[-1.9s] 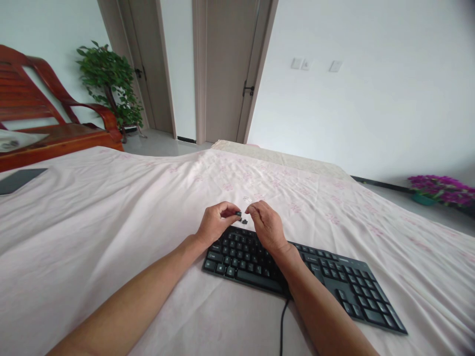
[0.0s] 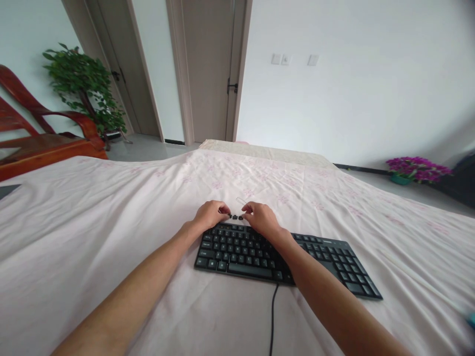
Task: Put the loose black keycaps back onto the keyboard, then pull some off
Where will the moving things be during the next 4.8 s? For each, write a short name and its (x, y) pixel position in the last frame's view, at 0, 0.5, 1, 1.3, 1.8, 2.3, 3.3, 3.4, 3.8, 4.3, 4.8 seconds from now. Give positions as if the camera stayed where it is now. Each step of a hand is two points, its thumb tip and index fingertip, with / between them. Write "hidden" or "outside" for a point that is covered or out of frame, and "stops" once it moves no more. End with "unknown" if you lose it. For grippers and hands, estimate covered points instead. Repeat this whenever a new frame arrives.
wire keycap puller: (246, 209) (269, 206) (242, 219) (242, 218) (241, 217) (246, 217) (244, 205) (242, 207) (247, 207) (257, 209) (260, 208)
black keycap: hidden hidden hidden hidden hidden (234, 226) (234, 216) (234, 216) (235, 216) (248, 216) (246, 217)
left hand: (229, 218)/(229, 215) (221, 205)/(223, 210) (221, 208)/(224, 212) (222, 208)/(225, 213) (229, 217)/(229, 218) (235, 230)/(236, 227) (232, 217)/(233, 215) (232, 217)/(233, 214) (233, 218)/(233, 210) (217, 206)/(220, 204) (219, 208)/(222, 206)
right hand: (246, 215)/(244, 211) (268, 195)/(259, 204) (245, 211)/(238, 218) (237, 211)/(234, 220) (238, 210)/(236, 222) (244, 211)/(239, 222) (242, 206)/(240, 215) (240, 209)/(240, 216) (239, 216)/(240, 217) (251, 215)/(254, 216) (251, 219)/(252, 218)

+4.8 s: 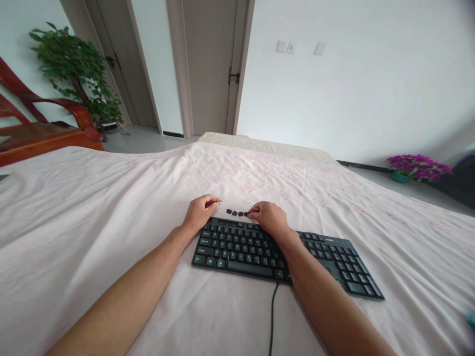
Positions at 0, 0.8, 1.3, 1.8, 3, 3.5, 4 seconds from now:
wire keycap puller: (261, 205) (268, 204) (249, 217) (243, 218) (247, 219) (253, 217) (253, 217)
left hand: (218, 204)/(221, 202) (222, 206)/(226, 205) (231, 214)/(235, 214) (233, 219)/(236, 219) (243, 224)/(240, 225) (242, 227)/(245, 224) (240, 223)/(245, 221)
right hand: (251, 216)/(252, 214) (260, 192)/(255, 202) (242, 213)/(245, 217) (236, 215)/(238, 220) (236, 214)/(238, 222) (245, 210)/(244, 220) (250, 209)/(246, 219)

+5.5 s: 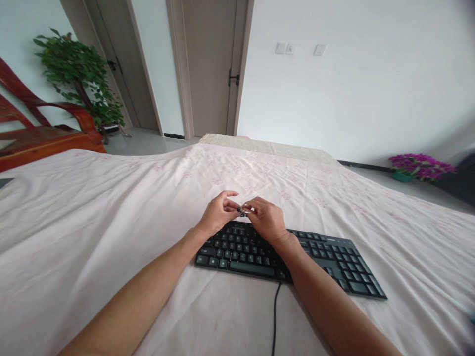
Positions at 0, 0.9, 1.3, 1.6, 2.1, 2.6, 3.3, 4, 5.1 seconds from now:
wire keycap puller: (248, 208) (264, 210) (264, 210) (267, 208) (258, 219) (258, 220) (261, 223) (264, 221) (272, 213)
black keycap: (240, 210) (253, 215) stops
left hand: (243, 213)/(238, 195) (219, 206)/(221, 198) (220, 206)/(222, 200) (221, 206)/(222, 201) (235, 211)/(238, 211) (240, 221)/(246, 222) (247, 225)/(249, 227) (253, 228)/(254, 228) (252, 227)/(252, 226)
right hand: (245, 208)/(243, 209) (258, 213)/(258, 213) (257, 211)/(257, 208) (263, 194)/(260, 205) (254, 211)/(255, 218) (250, 212)/(252, 222) (249, 224)/(252, 227) (253, 214)/(253, 225) (272, 202)/(262, 207)

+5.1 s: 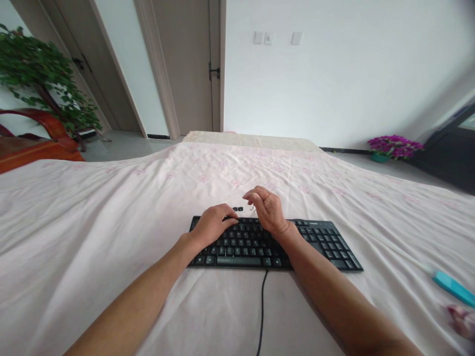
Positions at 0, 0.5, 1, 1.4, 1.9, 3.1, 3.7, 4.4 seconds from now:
wire keycap puller: (254, 205) (244, 203) (243, 199) (244, 197) (242, 201) (256, 202) (260, 199) (253, 214)
black keycap: (238, 219) (234, 207) (233, 206) (233, 207) (233, 206) (246, 208) stops
left hand: (237, 220)/(238, 220) (232, 210)/(234, 209) (232, 209)/(232, 202) (233, 210)/(235, 205) (234, 208)/(231, 202) (205, 198)/(205, 198) stops
right hand: (253, 194)/(244, 199) (236, 204)/(241, 214) (238, 207)/(234, 209) (238, 207)/(236, 208) (238, 205)/(233, 201) (251, 206)/(247, 206) (252, 195)/(251, 201) (246, 207)/(249, 212)

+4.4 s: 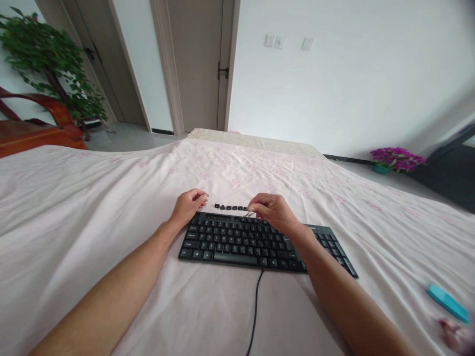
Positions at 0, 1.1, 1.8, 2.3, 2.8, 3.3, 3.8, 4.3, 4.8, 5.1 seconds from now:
wire keycap puller: (253, 214) (246, 212) (249, 214) (255, 215) (251, 215) (253, 202) (244, 204) (263, 201) stops
black keycap: hidden hidden hidden hidden (243, 217) (237, 212) (236, 208) (253, 206) stops
left hand: (207, 196)/(208, 197) (210, 197)/(212, 197) (242, 222)/(242, 220) (245, 221)/(245, 220) (243, 218)/(240, 218) (238, 216)/(237, 198) (237, 212)/(233, 191) (207, 194)/(204, 183) (207, 196)/(206, 188) (207, 197)/(207, 189)
right hand: (247, 206)/(249, 211) (232, 214)/(235, 220) (242, 206)/(243, 218) (249, 206)/(248, 220) (245, 212)/(242, 219) (249, 198)/(241, 202) (240, 206)/(238, 207) (257, 204)/(256, 205) (255, 207)/(253, 207) (255, 208)/(253, 207)

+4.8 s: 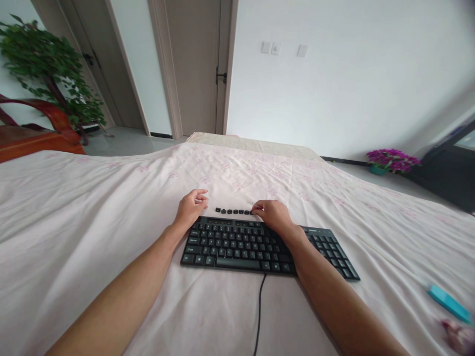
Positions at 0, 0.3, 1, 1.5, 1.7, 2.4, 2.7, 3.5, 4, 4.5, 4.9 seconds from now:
wire keycap puller: (262, 208) (262, 208) (279, 201) (261, 219) (259, 218) (258, 219) (262, 219) (273, 208) (269, 207) (261, 206) (269, 209)
black keycap: hidden hidden hidden hidden hidden hidden hidden (254, 224) (252, 222) (250, 212) (260, 213)
left hand: (208, 200)/(207, 192) (208, 201)/(208, 193) (208, 199)/(208, 194) (234, 215)/(239, 213) (236, 219)/(240, 218) (240, 225)/(244, 220) (252, 227)/(249, 224) (250, 225)/(255, 215) (251, 223)/(253, 220) (249, 216)/(249, 211) (242, 212)/(243, 212)
right hand: (256, 211)/(254, 211) (256, 211)/(254, 211) (273, 190)/(265, 200) (254, 212)/(256, 217) (250, 213)/(251, 218) (251, 213)/(250, 222) (257, 208)/(251, 222) (277, 196)/(264, 214) (264, 195)/(256, 202) (255, 212)/(255, 214) (264, 212)/(263, 212)

